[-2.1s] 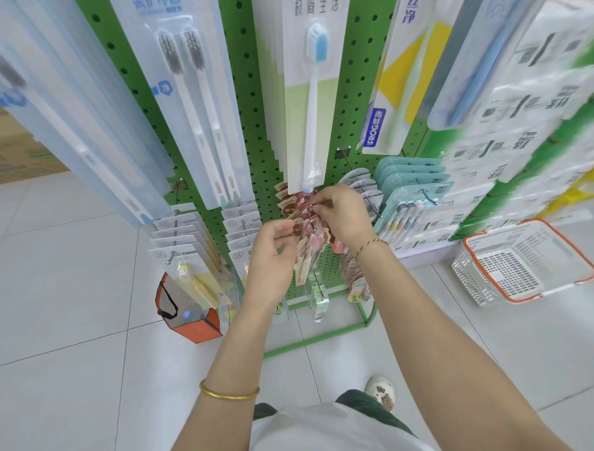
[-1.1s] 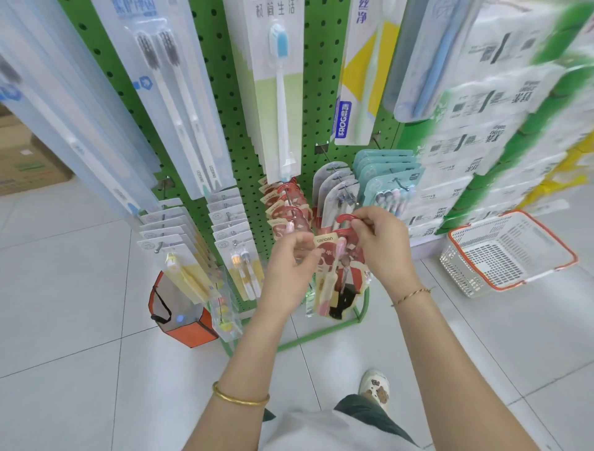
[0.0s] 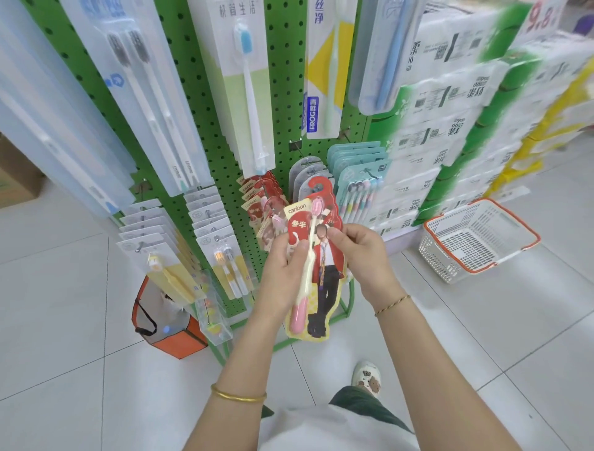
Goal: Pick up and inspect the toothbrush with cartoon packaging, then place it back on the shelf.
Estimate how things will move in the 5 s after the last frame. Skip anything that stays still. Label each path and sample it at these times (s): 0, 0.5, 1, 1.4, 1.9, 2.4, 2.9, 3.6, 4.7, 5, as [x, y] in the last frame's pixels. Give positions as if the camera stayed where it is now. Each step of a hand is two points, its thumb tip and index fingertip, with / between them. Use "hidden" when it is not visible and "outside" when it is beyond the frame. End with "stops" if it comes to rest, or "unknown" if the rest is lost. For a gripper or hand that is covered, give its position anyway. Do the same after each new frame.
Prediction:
pink toothbrush in red cartoon pack: [315, 263] [325, 251] [335, 226] [331, 210] [301, 238] [280, 251] [289, 251] [274, 231] stops
left hand: [307, 238]/[311, 232] [315, 268]/[310, 229] [326, 274]/[309, 219] [317, 253]/[321, 219] [295, 224]/[291, 220] [260, 211]/[271, 208] [252, 218]/[256, 206] [247, 225]/[247, 210] [250, 220]/[253, 205] [252, 220]/[254, 206]
right hand: [329, 229]/[340, 250] [346, 219]/[345, 230] [357, 213]/[360, 233] [364, 202]/[338, 212] [311, 229]/[309, 227] [293, 260]/[285, 260] [273, 266]/[295, 242] [260, 253]/[300, 233] [269, 184]/[273, 183] [274, 181]/[279, 184]

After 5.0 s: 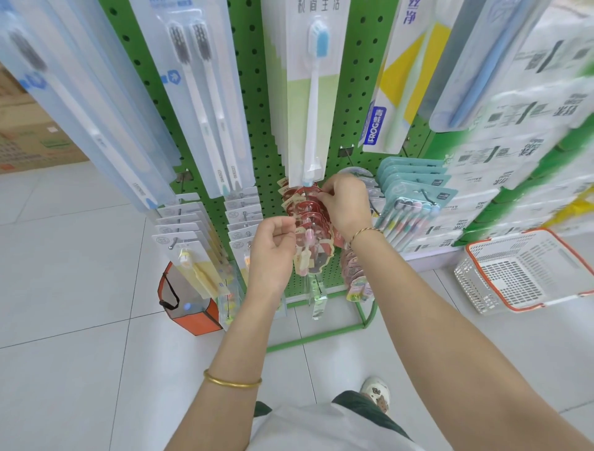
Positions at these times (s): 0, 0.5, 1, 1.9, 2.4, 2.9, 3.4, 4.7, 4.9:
pink toothbrush in red cartoon pack: [314, 199] [348, 260] [352, 318] [369, 285] [382, 265] [366, 250] [341, 274] [314, 281] [324, 273]
left hand: [290, 233]/[294, 219] [304, 239]/[308, 231] [356, 278]/[342, 250] [349, 301]/[342, 254] [350, 304]/[347, 252] [353, 288]/[353, 258] [339, 260]/[340, 255] [299, 228]/[312, 227] [286, 227]/[301, 219]
right hand: [318, 190]/[322, 194] [358, 219]/[363, 231] [372, 240]/[373, 246] [397, 247]/[393, 263] [408, 245]/[412, 270] [382, 245]/[375, 245] [359, 259]/[355, 257] [298, 305]/[301, 263] [298, 287]/[332, 246]

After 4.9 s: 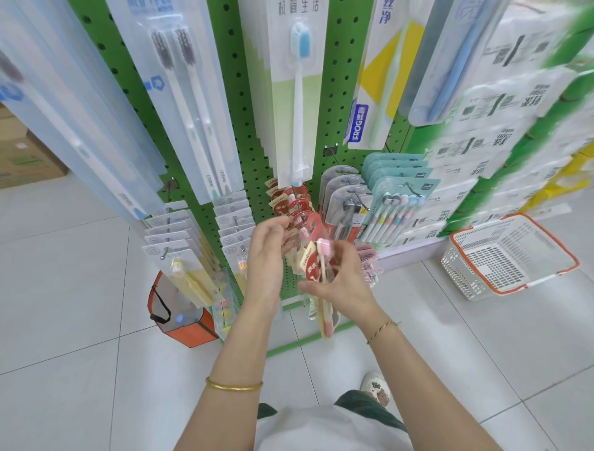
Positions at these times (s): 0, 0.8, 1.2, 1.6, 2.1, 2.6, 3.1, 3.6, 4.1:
pink toothbrush in red cartoon pack: [319, 270] [309, 243] stops
pink toothbrush in red cartoon pack: hidden hidden hidden hidden [312, 193] [346, 241] [342, 286] [341, 281] [370, 260]
left hand: [278, 227]/[292, 219] [290, 230]/[292, 213] [291, 228]/[296, 209] [286, 223]/[292, 207] [287, 224]/[293, 206] [308, 229]/[311, 211] [356, 245]/[338, 228] [337, 230]/[308, 213] [357, 286]/[347, 239]
right hand: [294, 286]/[324, 244] [287, 267]/[328, 231] [337, 199]/[327, 179] [316, 170]/[310, 174] [312, 178]/[315, 178] [362, 199]/[362, 201] [362, 217]/[360, 222] [350, 248]/[352, 264] [393, 231]/[388, 241]

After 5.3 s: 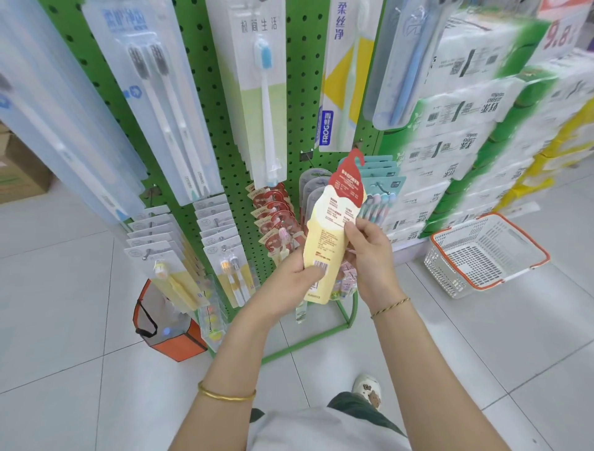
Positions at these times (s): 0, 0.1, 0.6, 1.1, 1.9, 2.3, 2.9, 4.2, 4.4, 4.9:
pink toothbrush in red cartoon pack: [333, 228] [330, 231] [304, 253] [296, 269] [298, 259] [285, 246] stops
pink toothbrush in red cartoon pack: hidden hidden hidden hidden hidden hidden hidden [309, 215] [324, 234] [309, 276]
left hand: [321, 267]/[337, 244] [321, 264]/[332, 252] [289, 215]/[285, 215] [270, 216]/[276, 215] [260, 225]/[262, 215] [258, 231]/[260, 218] [269, 226]/[278, 207] [274, 224]/[282, 206] [291, 223]/[294, 206] [310, 226]/[306, 224]
right hand: [347, 225]/[339, 225] [345, 227]/[339, 228] [317, 249]/[318, 246] [310, 258]/[308, 266] [280, 269]/[314, 244] [267, 264]/[306, 246] [312, 207]/[308, 196] [316, 182]/[319, 189] [332, 195]/[333, 202] [325, 210]/[323, 219]

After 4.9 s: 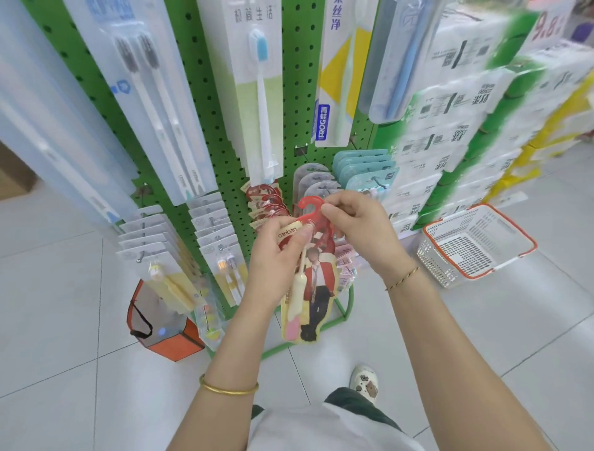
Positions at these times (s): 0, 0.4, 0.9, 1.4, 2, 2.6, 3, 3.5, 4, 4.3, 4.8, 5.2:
pink toothbrush in red cartoon pack: [308, 274] [299, 274] [339, 247] [346, 234] [322, 246] [302, 276] [309, 274] [291, 254] [282, 240] [283, 241] [286, 246] [286, 246]
left hand: [308, 224]/[304, 222] [301, 238]/[274, 209] [317, 272]/[317, 226] [327, 273]/[323, 223] [317, 255]/[320, 247] [274, 222]/[281, 222] [283, 230]/[288, 213] [258, 234]/[260, 217] [263, 234]/[266, 216] [266, 228]/[266, 210] [259, 220]/[267, 199] [253, 220]/[263, 203]
right hand: [322, 207]/[321, 217] [313, 232]/[307, 245] [369, 219]/[369, 229] [388, 209]/[363, 222] [339, 230]/[336, 221] [311, 278]/[302, 260] [297, 293]/[285, 263] [262, 272]/[303, 239] [256, 257]/[299, 236] [265, 264]/[303, 232] [290, 173]/[280, 168] [269, 172]/[268, 175]

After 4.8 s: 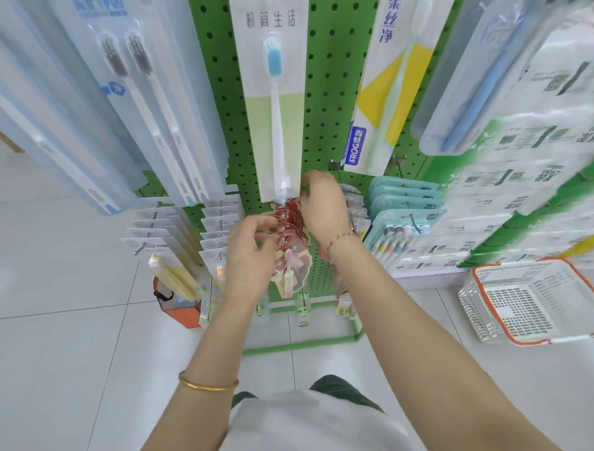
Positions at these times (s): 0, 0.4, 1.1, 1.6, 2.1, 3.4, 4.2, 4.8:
pink toothbrush in red cartoon pack: hidden hidden [319, 230] [329, 268] [302, 338] [362, 291] [345, 276] [304, 315]
left hand: [263, 237]/[276, 218] [258, 236]/[271, 220] [265, 236]/[275, 220] [284, 250]/[287, 230] [316, 286]/[306, 271] [315, 323]/[337, 282] [320, 320]/[337, 299] [301, 260]/[300, 252]
right hand: [313, 190]/[304, 182] [296, 182]/[294, 183] [308, 184]/[318, 189] [351, 220]/[354, 235] [334, 262]/[336, 277] [394, 285]/[385, 297] [363, 276]/[355, 271] [325, 314]/[324, 310]

